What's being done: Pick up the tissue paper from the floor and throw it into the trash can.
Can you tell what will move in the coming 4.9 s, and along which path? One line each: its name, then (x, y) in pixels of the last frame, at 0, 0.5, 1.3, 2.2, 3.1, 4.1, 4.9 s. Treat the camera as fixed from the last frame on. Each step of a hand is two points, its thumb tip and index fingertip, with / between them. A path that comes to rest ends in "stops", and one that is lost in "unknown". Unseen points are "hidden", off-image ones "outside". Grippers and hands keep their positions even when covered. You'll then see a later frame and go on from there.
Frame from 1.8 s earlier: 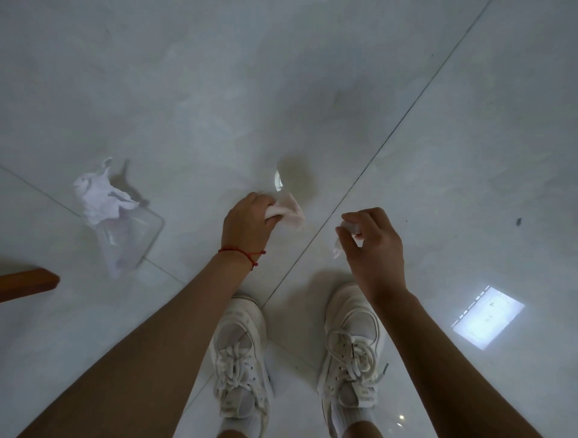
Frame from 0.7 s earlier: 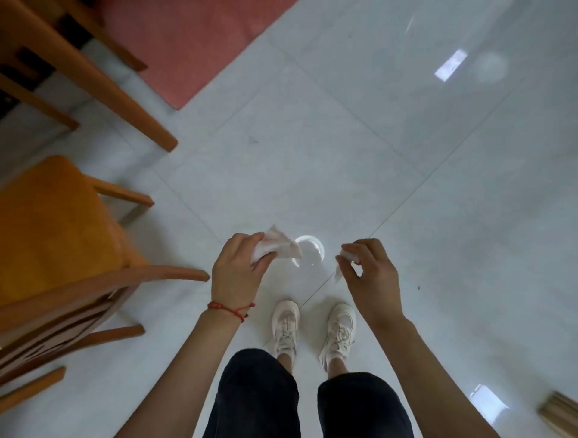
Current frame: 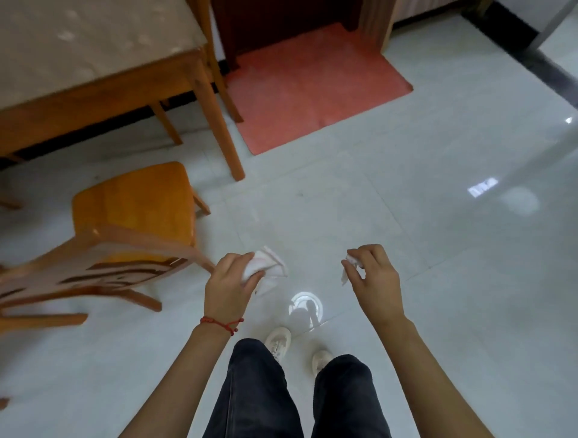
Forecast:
folded white tissue: (264, 264) (184, 366) outside outside outside outside outside
small white tissue scrap: (352, 266) (257, 312) outside outside hidden outside outside
left hand: (263, 271)/(252, 262) (153, 415)/(146, 410) outside outside unknown
right hand: (347, 262)/(348, 256) (251, 314)/(249, 305) outside outside unknown

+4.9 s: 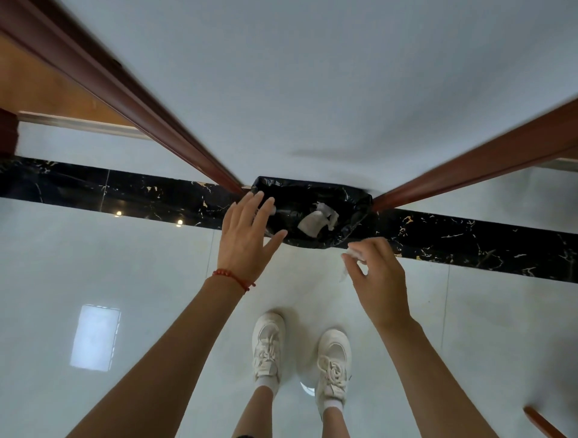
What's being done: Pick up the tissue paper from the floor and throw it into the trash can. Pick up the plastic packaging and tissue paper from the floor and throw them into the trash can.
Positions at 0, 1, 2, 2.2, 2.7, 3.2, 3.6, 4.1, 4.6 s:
left hand: (283, 229)/(270, 203) (266, 262)/(245, 232) unknown
right hand: (345, 254)/(349, 249) (358, 250)/(379, 222) unknown

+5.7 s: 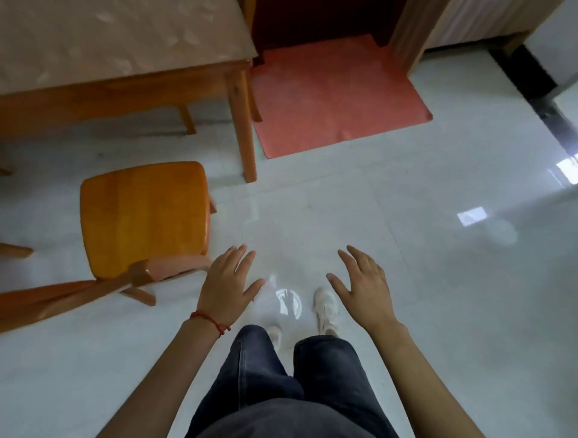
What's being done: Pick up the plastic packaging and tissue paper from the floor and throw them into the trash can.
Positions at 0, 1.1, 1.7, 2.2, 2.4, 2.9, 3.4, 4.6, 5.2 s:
crumpled white tissue: (271, 282) (271, 282) (271, 282) (273, 275) (280, 270) (284, 272) (281, 271) (268, 273) (217, 382)
clear plastic packaging with pink print: (265, 293) (265, 293) (265, 293) (265, 293) (265, 293) (271, 290) (264, 290) (234, 345) outside
left hand: (266, 267)/(249, 263) (262, 269)/(251, 276) (261, 292)/(252, 293) (266, 289)/(258, 289) (269, 291)/(260, 286) (268, 289)/(266, 288) (261, 290)/(260, 291) (232, 355)/(231, 356) outside
right hand: (330, 272)/(339, 259) (283, 263)/(279, 255) (273, 275)/(266, 268) (277, 270)/(275, 269) (284, 265)/(282, 264) (287, 267)/(285, 266) (284, 265)/(282, 265) (272, 262)/(267, 261) (220, 378)/(206, 384)

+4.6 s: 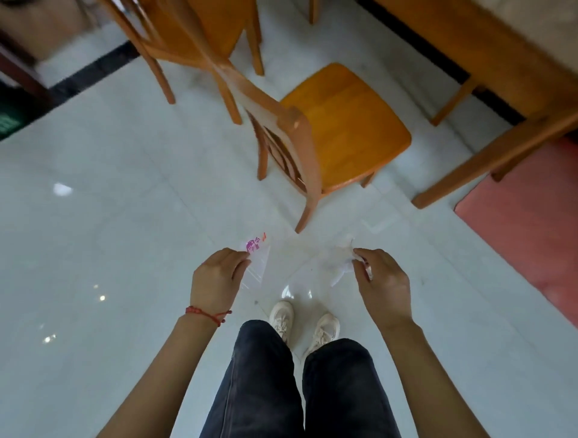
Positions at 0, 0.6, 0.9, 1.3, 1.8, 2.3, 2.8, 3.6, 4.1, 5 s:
crumpled white tissue: (341, 260) (221, 253) (128, 258) outside outside outside outside outside outside outside
clear plastic packaging with pink print: (256, 256) (69, 322) outside outside outside outside outside outside outside outside
left hand: (248, 257)/(246, 258) (108, 328)/(109, 327) outside outside outside outside outside outside outside outside
right hand: (358, 260)/(356, 253) (225, 253)/(216, 241) (122, 250)/(110, 242) outside outside outside outside outside outside outside

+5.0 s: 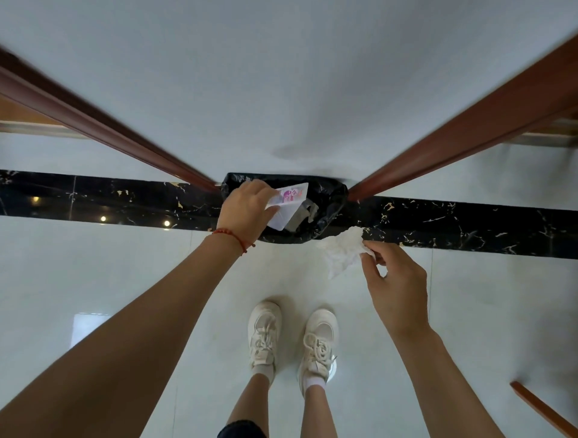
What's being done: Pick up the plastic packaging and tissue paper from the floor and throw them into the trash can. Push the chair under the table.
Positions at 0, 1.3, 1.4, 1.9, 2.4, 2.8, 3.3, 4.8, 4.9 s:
crumpled white tissue: (343, 251) (275, 209) (275, 209) (275, 209) (275, 209) (275, 209) hidden hidden hidden
clear plastic packaging with pink print: (288, 203) (300, 214) (300, 214) (300, 214) (300, 214) (300, 214) hidden hidden hidden
left hand: (271, 210)/(270, 197) (216, 266)/(198, 232) (206, 281)/(188, 239) unknown
right hand: (364, 253)/(366, 243) (327, 259)/(354, 222) (345, 274)/(380, 233) unknown

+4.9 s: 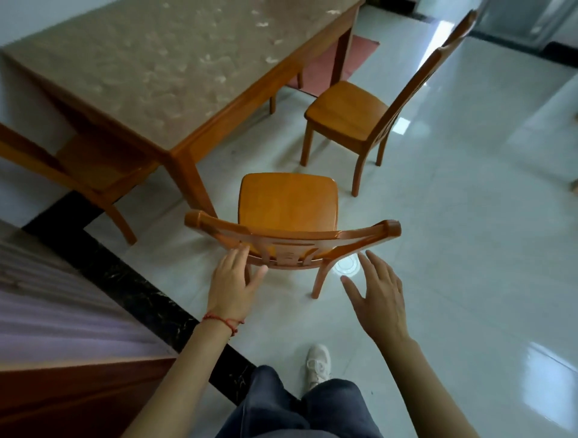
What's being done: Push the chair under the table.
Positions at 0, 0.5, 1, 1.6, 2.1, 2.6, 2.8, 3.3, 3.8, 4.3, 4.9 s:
wooden dining chair: (287, 228) (288, 230) (294, 223) (293, 190) (291, 173) (292, 156) (289, 151) (278, 145) (263, 141) (255, 138) (254, 135)
left hand: (268, 263)/(249, 246) (257, 222)/(258, 233) (286, 207)/(282, 220) (302, 153)/(303, 166) (311, 118)/(312, 128) (324, 97)/(326, 100) (322, 87)/(324, 89) (305, 75)/(307, 77) (273, 63)/(275, 65) (261, 54)/(264, 54) (265, 52)/(265, 67)
right hand: (341, 275)/(358, 256) (331, 225)/(328, 237) (353, 203)/(351, 216) (357, 143)/(355, 155) (356, 104)/(355, 115) (359, 80)/(357, 93) (353, 71)/(351, 83) (334, 56)/(339, 63) (302, 46)/(306, 57) (286, 37)/(293, 46) (291, 34)/(293, 46)

